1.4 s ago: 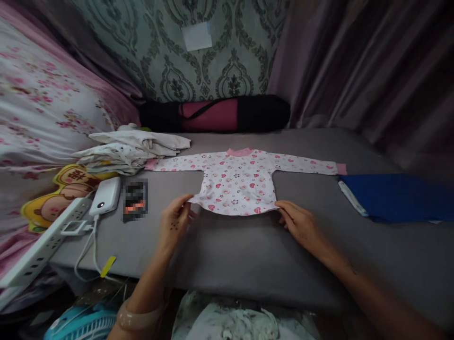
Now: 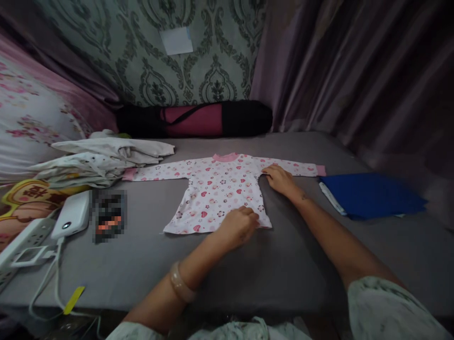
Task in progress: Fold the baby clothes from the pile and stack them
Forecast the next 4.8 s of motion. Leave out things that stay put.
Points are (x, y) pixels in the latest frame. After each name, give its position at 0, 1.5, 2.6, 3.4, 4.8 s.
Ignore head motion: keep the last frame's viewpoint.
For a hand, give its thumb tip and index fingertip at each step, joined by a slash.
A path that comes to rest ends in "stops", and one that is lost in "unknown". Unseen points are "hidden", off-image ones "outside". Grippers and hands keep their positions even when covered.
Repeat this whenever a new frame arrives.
left hand: (256, 226)/(256, 225) (274, 245)/(273, 226) (185, 206)/(182, 209) (178, 217)/(171, 224) (209, 208)/(206, 193)
right hand: (269, 176)/(262, 174) (242, 177)/(240, 168) (212, 202)/(204, 202) (188, 190)/(190, 177) (234, 206)/(232, 193)

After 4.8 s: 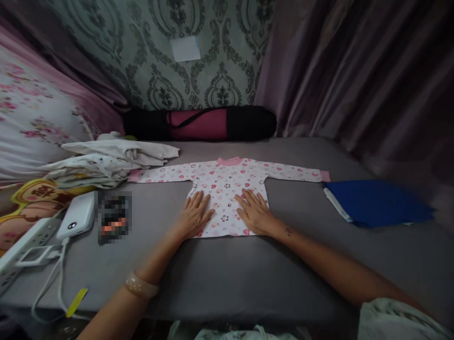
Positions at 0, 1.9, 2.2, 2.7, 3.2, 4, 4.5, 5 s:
left hand: (213, 211)/(210, 196) (268, 173)/(264, 164) (271, 175)/(264, 163) (268, 174)/(265, 159) (206, 153)/(216, 159) unknown

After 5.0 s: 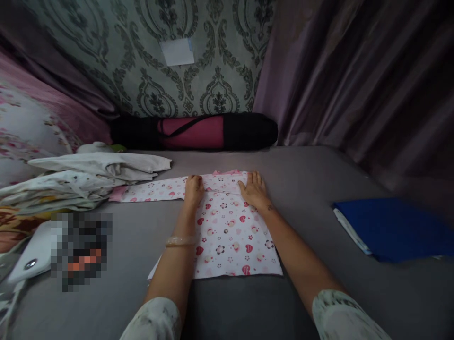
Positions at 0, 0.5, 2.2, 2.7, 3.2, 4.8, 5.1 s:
left hand: (201, 181)/(204, 179) (205, 183)/(203, 178) (186, 189)/(184, 183) unknown
right hand: (240, 182)/(250, 173) (242, 182)/(252, 173) (218, 180)/(225, 171) (204, 180)/(211, 171) (197, 183)/(201, 173) (239, 182)/(250, 173) (222, 171)/(225, 167)

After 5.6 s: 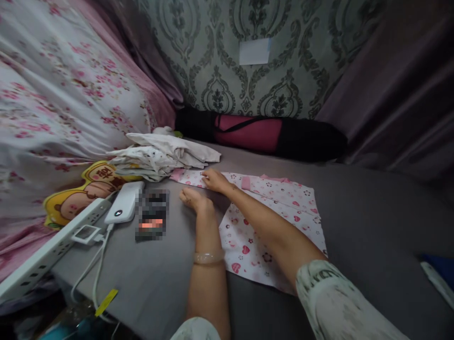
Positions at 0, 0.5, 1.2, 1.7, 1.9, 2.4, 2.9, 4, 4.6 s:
left hand: (188, 187)/(189, 186) (178, 187)/(183, 186) (200, 158)/(201, 158) (258, 163)/(259, 157) (290, 182)/(281, 171) (244, 182)/(245, 176) (249, 191)/(250, 182) (260, 186)/(251, 176) (259, 187)/(249, 176)
right hand: (204, 179)/(202, 177) (178, 180)/(178, 180) (230, 186)/(232, 177) (275, 180)/(267, 181) (308, 181)/(288, 184) (304, 188)/(306, 186) (307, 195)/(307, 195) (283, 196)/(292, 188) (294, 194)/(301, 187)

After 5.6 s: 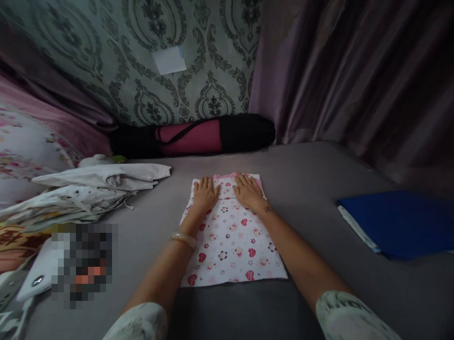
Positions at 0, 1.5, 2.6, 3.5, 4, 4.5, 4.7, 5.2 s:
white baby shirt with pink print, collar and cuffs: (228, 225) (228, 225) (228, 225) (222, 226) (222, 228) (221, 237) (225, 223) (225, 208)
left hand: (218, 186)/(211, 177) (209, 189)/(205, 180) (223, 247)/(221, 222) (164, 282)/(185, 269) (145, 290)/(176, 270) (155, 263)/(162, 256) (175, 218)/(175, 216) (182, 194)/(184, 192)
right hand: (234, 185)/(236, 175) (245, 182)/(248, 174) (238, 239)/(234, 219) (287, 274)/(262, 266) (297, 273)/(270, 264) (290, 253)/(276, 248) (272, 209)/(266, 207) (260, 189)/(261, 189)

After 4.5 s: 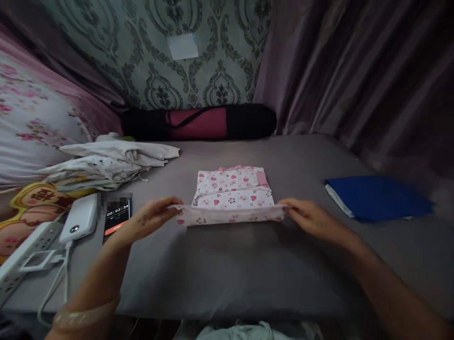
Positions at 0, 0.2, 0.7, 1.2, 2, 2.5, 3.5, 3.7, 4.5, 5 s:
white baby shirt with pink print, collar and cuffs: (231, 198) (232, 193) (231, 184) stops
left hand: (180, 212)/(183, 210) (192, 184)/(190, 185) (194, 170)/(195, 170) (196, 171)/(194, 171) (229, 179)/(226, 170) (227, 179)/(221, 171) (213, 178)/(204, 173) (215, 177)/(207, 170) (212, 181)/(207, 174) (199, 175)/(198, 170)
right hand: (285, 209)/(274, 208) (272, 183)/(267, 183) (262, 168)/(262, 170) (261, 168)/(264, 171) (231, 182)/(228, 171) (234, 179)/(233, 169) (249, 174)/(256, 167) (248, 174)/(253, 166) (234, 181)/(235, 171) (220, 179)/(225, 170)

